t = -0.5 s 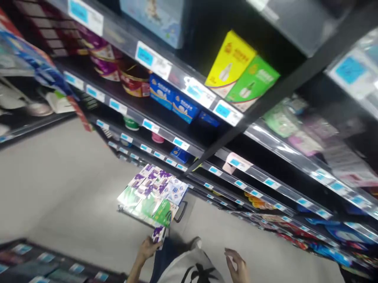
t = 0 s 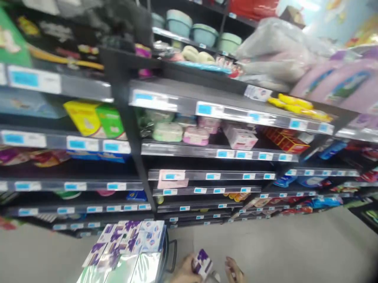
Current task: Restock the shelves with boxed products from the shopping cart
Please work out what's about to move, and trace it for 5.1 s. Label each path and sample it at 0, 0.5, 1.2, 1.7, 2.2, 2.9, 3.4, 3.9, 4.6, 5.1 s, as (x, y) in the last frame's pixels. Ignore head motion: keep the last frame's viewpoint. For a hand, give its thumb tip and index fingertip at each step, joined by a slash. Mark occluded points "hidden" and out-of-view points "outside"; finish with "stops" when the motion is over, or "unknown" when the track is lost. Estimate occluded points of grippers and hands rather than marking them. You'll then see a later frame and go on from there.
purple and white LUX soap box: hidden (259, 256) (263, 226) (263, 214) (261, 214) (250, 218) (250, 207) (291, 149) (258, 133) (255, 131)
right hand: (223, 265)/(221, 260) (271, 247)/(261, 249) (275, 226)/(259, 217) unknown

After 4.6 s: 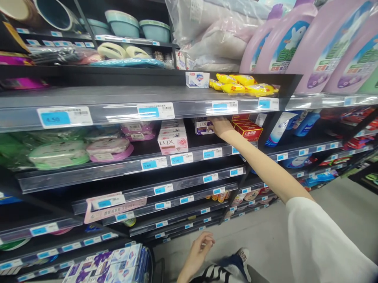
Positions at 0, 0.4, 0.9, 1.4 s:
purple and white LUX soap box: (204, 126) (203, 124) (201, 123) (187, 136)
left hand: (213, 240)/(214, 237) (210, 243)/(211, 238) (210, 245)/(211, 240) (204, 252)/(207, 242)
right hand: (209, 127)/(207, 120) (209, 123)/(207, 119) (208, 122)/(207, 117) (221, 194)/(213, 201)

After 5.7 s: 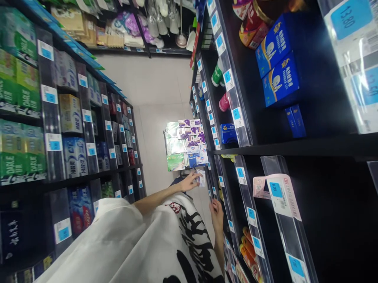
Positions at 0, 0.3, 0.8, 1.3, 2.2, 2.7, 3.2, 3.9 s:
white and blue Safeguard soap box: (201, 178) (206, 189) (204, 204) (207, 201) (239, 253) outside outside outside
left hand: (198, 182)/(201, 175) (202, 195)/(205, 188) (177, 166)/(174, 166) (194, 171)/(193, 172) (233, 265)/(247, 238) outside outside outside
right hand: (209, 203)/(212, 201) (202, 194)/(207, 192) (201, 208)/(205, 210) (206, 205)/(206, 206) (254, 261)/(240, 245) outside outside outside

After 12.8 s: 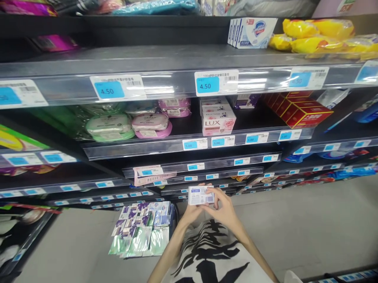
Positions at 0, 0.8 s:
left hand: (208, 203)/(205, 183) (196, 199)/(197, 187)

